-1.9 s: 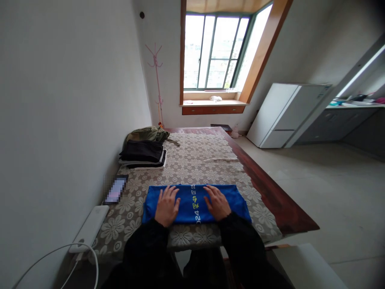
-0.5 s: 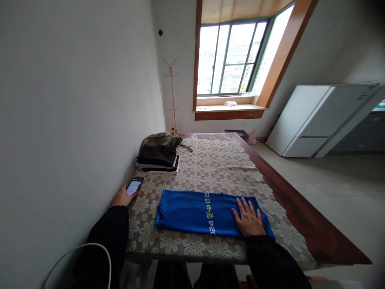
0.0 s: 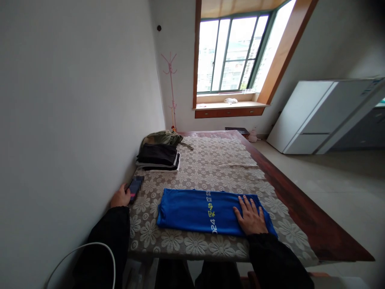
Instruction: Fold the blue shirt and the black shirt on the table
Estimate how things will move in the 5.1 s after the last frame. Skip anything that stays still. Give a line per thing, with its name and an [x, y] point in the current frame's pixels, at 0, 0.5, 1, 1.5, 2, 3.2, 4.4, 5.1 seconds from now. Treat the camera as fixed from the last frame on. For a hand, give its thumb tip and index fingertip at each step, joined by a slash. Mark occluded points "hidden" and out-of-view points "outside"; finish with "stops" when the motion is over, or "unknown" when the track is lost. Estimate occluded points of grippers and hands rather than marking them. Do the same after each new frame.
blue shirt: [213, 212] [213, 212] [213, 212] [213, 212] [213, 212] [204, 212] [219, 213] [218, 214]
left hand: [128, 189]/[127, 185] [140, 192]/[130, 185] [147, 193]/[144, 185] [186, 212]/[185, 198] [159, 225]/[156, 221] [154, 219]/[151, 210] [204, 237]/[211, 227] [197, 229]/[198, 213]

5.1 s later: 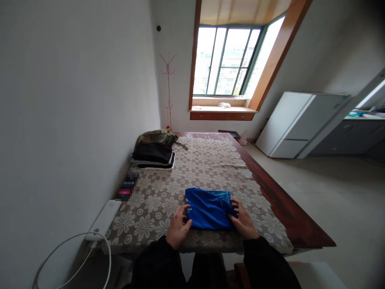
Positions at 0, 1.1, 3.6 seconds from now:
left hand: [190, 222]/[191, 207] [192, 235]/[189, 206] [156, 178]/[153, 171]
right hand: [229, 214]/[229, 200] [236, 207]/[224, 194] unknown

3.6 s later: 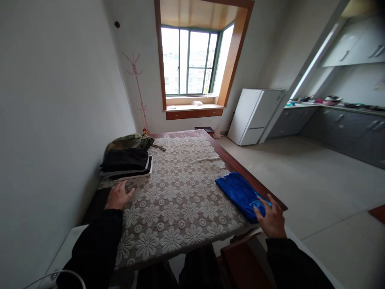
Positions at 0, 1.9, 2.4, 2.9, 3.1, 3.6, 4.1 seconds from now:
black T-shirt with logo: [125, 159] [140, 160] [182, 207] [171, 205] [172, 205] [170, 204] [175, 212]
left hand: [131, 189]/[127, 181] [120, 148]/[125, 148] [147, 189]/[156, 186] [149, 215]/[145, 199] [150, 218]/[154, 198] [169, 214]/[172, 204] [190, 228]/[188, 211]

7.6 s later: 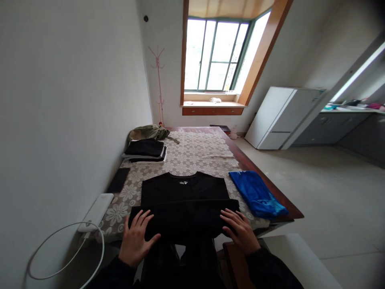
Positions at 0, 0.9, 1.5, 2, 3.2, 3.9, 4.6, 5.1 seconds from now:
black T-shirt with logo: [185, 208] [184, 204] [184, 187] [186, 190] [186, 190] [185, 189] [186, 193] [188, 210]
left hand: [152, 228]/[154, 214] [150, 178]/[146, 177] [155, 165]/[154, 159] [148, 227]/[150, 219] [143, 222]/[148, 218] [135, 210]/[139, 207] [132, 203]/[131, 201] [110, 229]/[107, 228]
right hand: [227, 226]/[220, 216] [220, 179]/[220, 177] [217, 164]/[219, 160] [224, 223]/[221, 212] [228, 221]/[225, 215] [240, 215]/[232, 207] [253, 204]/[251, 203] [282, 249]/[277, 226]

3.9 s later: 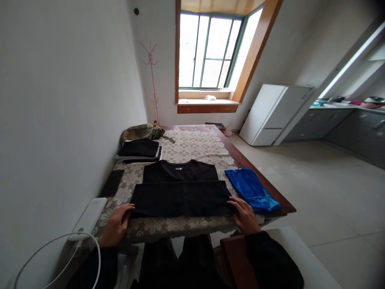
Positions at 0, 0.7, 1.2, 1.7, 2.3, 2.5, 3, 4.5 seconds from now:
black T-shirt with logo: [181, 189] [182, 194] [184, 212] [184, 219] [187, 237] [184, 228] [183, 210] [182, 212]
left hand: [130, 214]/[134, 210] [126, 208]/[125, 206] [102, 238]/[98, 237] [91, 239]/[88, 231] [77, 288]/[75, 282] [106, 256]/[104, 246] [125, 229]/[122, 225] [133, 269]/[132, 264]
right hand: [236, 212]/[228, 204] [248, 201]/[246, 200] [277, 246]/[272, 223] [286, 224]/[282, 219] outside/[301, 262] [280, 265]/[274, 251] [245, 218]/[243, 218] [227, 265]/[227, 256]

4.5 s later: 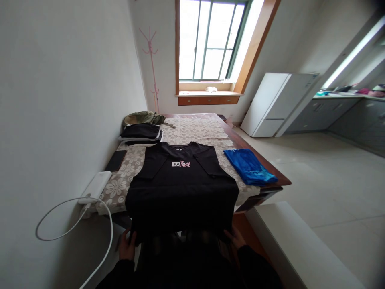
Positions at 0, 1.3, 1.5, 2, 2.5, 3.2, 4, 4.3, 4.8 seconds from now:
black T-shirt with logo: [182, 187] [183, 184] [181, 176] [182, 166] [180, 170] [182, 166] [184, 170] stops
left hand: [137, 230]/[136, 227] [115, 180]/[116, 178] [125, 149]/[124, 149] [142, 141]/[142, 142] [143, 143]/[143, 143] [136, 179]/[131, 176] [129, 186]/[127, 186] [151, 182]/[152, 177] [173, 175]/[173, 165]
right hand: [224, 229]/[224, 224] [259, 179]/[258, 176] [236, 147]/[235, 146] [219, 140]/[218, 141] [216, 142]/[215, 141] [232, 180]/[233, 181] [239, 185]/[243, 191] [218, 180]/[216, 178] [189, 175]/[189, 165]

